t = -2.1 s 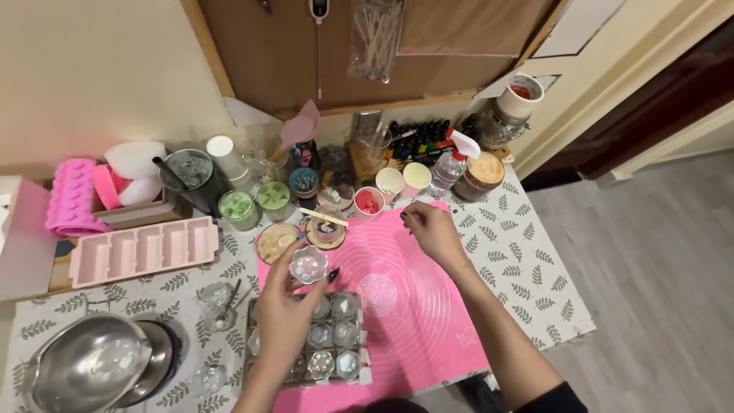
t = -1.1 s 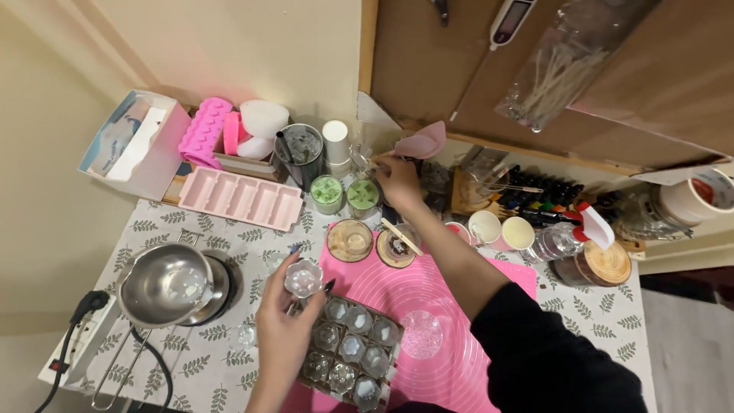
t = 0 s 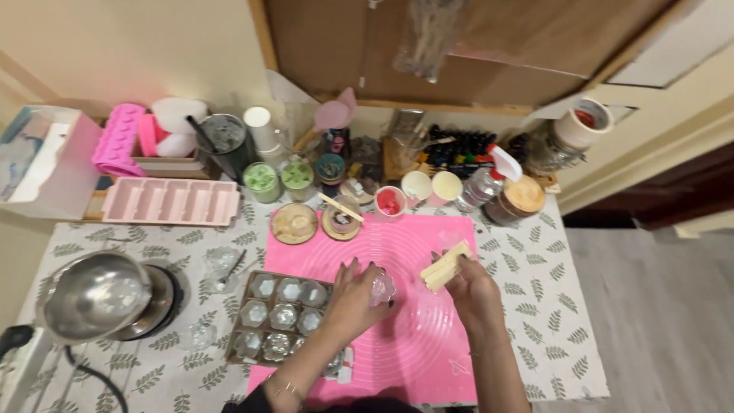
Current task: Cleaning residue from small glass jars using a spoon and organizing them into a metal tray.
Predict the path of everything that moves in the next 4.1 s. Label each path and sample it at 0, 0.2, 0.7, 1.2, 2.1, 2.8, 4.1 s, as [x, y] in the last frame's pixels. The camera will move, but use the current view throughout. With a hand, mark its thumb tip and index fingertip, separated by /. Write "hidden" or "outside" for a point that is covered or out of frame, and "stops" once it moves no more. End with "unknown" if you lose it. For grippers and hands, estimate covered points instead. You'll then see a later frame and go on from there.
plastic bag of wooden sticks: [445, 265] [451, 273] [423, 286] [360, 293] [354, 305] [347, 319] [351, 324]
left hand: [390, 308]/[379, 268] [396, 306]/[390, 271] [367, 270]/[378, 249] [332, 291]/[339, 274] [279, 270]/[295, 265] [297, 288]/[302, 294] [309, 314]/[314, 300]
right hand: [464, 258]/[450, 251] [466, 266]/[458, 252] [438, 278]/[422, 262] [374, 277]/[365, 256] [360, 324]/[348, 308] [372, 313]/[363, 305] [370, 304]/[370, 302]

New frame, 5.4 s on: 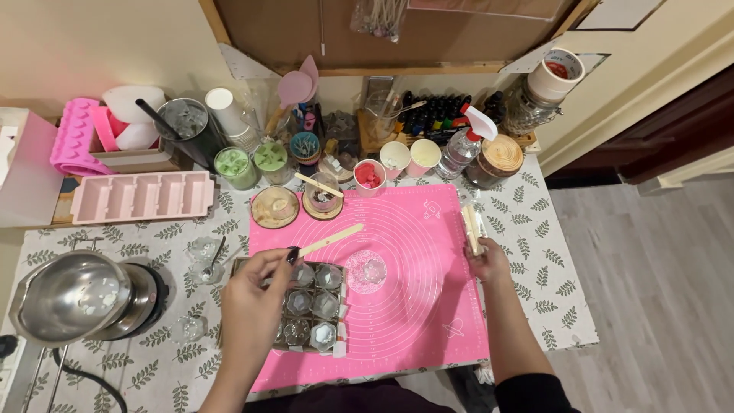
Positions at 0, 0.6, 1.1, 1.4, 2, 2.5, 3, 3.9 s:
small scalloped glass jar: [369, 272] [369, 272] [369, 272] [369, 272] [378, 269] [376, 268] [295, 250] [163, 308]
wooden craft stick: [329, 240] [347, 247] [387, 219] [435, 213] [467, 228] [438, 200] [388, 154] [380, 178]
left hand: [289, 259]/[293, 253] [307, 268]/[313, 262] [315, 260]/[316, 260] [379, 286]/[364, 241] [381, 284]/[378, 244] [374, 281]/[376, 251] [305, 260]/[267, 219] [182, 327]/[166, 287]
right hand: [481, 239]/[476, 238] [407, 238]/[399, 229] [420, 226]/[411, 220] [460, 234]/[454, 231] [478, 247]/[477, 247] [399, 181]/[401, 163] [425, 151]/[422, 148] [406, 191]/[407, 192]

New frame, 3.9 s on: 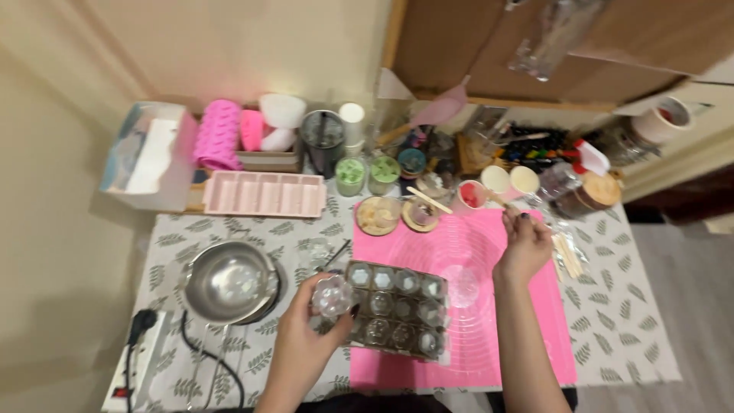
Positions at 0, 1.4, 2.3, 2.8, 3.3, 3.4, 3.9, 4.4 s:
small scalloped glass jar: [331, 297] [448, 296] [479, 272] [482, 266] stops
wooden craft stick: [500, 202] [509, 200] [510, 203] [508, 208] [508, 206] [508, 207] [508, 208] [521, 210]
left hand: [350, 316]/[335, 278] [459, 316]/[446, 273] [482, 285]/[478, 262] [489, 200]/[480, 160] [479, 198]/[471, 191] [480, 198]/[471, 191] [486, 199]/[474, 191] [481, 200]/[472, 185]
right hand: [527, 218]/[527, 218] [515, 219]/[517, 214] [517, 217]/[520, 213] [515, 230]/[517, 226] [519, 233]/[519, 225] [519, 234]/[519, 225] [515, 237]/[516, 228] [531, 234]/[534, 228]

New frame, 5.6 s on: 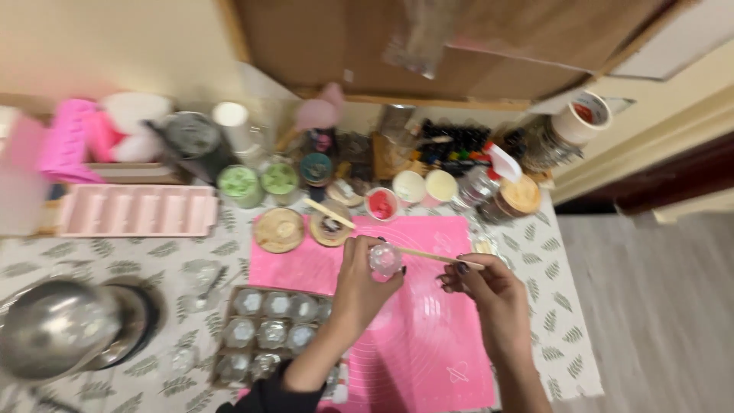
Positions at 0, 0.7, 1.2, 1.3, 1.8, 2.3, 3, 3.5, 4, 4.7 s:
small scalloped glass jar: [384, 260] [121, 341] [3, 355] outside outside outside outside outside outside outside
wooden craft stick: [434, 257] [140, 350] [53, 339] [28, 334] outside [45, 326] outside [5, 356] [22, 355] [152, 294]
left hand: [398, 273]/[379, 245] [163, 347]/[123, 302] [61, 355]/[12, 312] [55, 353]/[3, 310] [35, 350]/outside [41, 352]/outside [57, 356]/[6, 316] [48, 352]/outside [48, 348]/outside outside
right hand: [465, 271]/[457, 261] [174, 357]/[161, 340] [89, 337]/[88, 326] [65, 344]/[63, 322] [26, 364]/[24, 352] [85, 326]/[79, 317] [28, 377]/outside [74, 363]/[24, 344] [60, 361]/[49, 347] [179, 304]/[173, 289]

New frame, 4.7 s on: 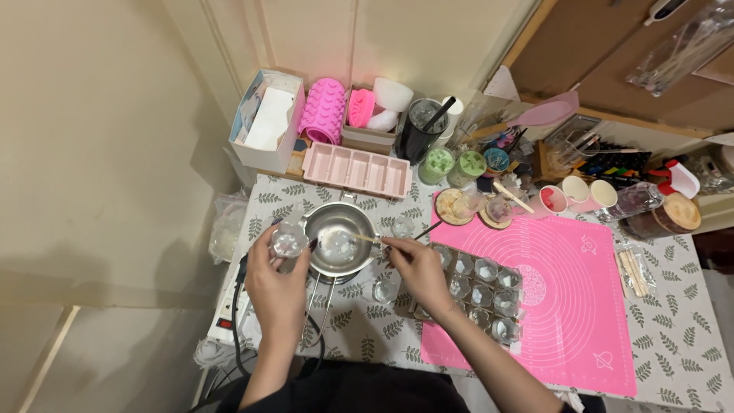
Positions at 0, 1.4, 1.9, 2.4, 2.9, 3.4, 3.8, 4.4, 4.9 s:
small scalloped glass jar: [288, 240] [359, 312] [354, 314] stops
wooden craft stick: [372, 240] [447, 243] [480, 249] [482, 255] [449, 247] [453, 248] [444, 224] [396, 196] [361, 228]
small glass jar with white residue: [426, 311] [426, 311] [426, 311] hidden hidden hidden [345, 202] [317, 217] [336, 236]
left hand: [308, 248]/[280, 224] [364, 328]/[354, 299] [416, 322]/[414, 303] [420, 321]/[421, 296] [415, 313]/[417, 281] [431, 312]/[417, 273] [355, 226]/[324, 181] [337, 234]/[311, 194] [346, 251]/[334, 207]
right hand: [393, 251]/[385, 239] [474, 260]/[463, 249] [506, 268]/[495, 256] [509, 272]/[497, 261] [476, 262]/[463, 252] [480, 265]/[468, 254] [473, 237]/[461, 230] [425, 197]/[416, 191] [385, 244]/[372, 230]

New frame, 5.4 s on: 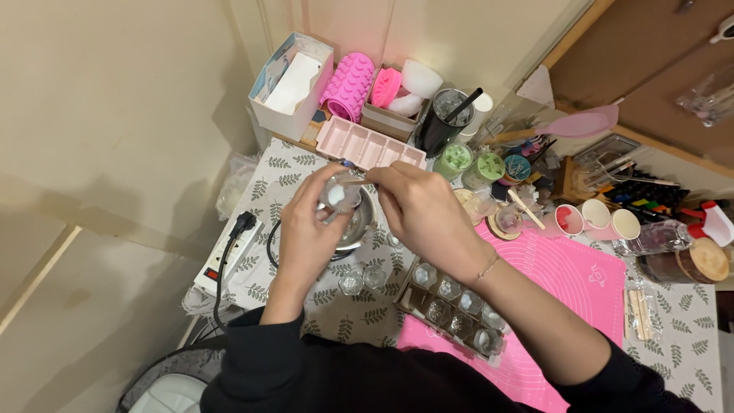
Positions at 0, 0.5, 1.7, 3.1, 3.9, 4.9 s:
wooden craft stick: [358, 181] [367, 193] [361, 211] [362, 229] [341, 217] [324, 216]
small glass jar with white residue: [341, 193] [355, 206] [348, 209] [319, 213] [339, 221] [322, 219]
left hand: [353, 204]/[343, 165] [359, 221]/[358, 180] [360, 223]/[350, 182] [322, 227]/[305, 198] [350, 233]/[350, 209] [337, 235]/[331, 206]
right hand: [381, 191]/[369, 177] [388, 186]/[378, 178] [388, 205]/[379, 200] [376, 244]/[375, 236] [408, 251]/[405, 246] [398, 244]/[400, 241]

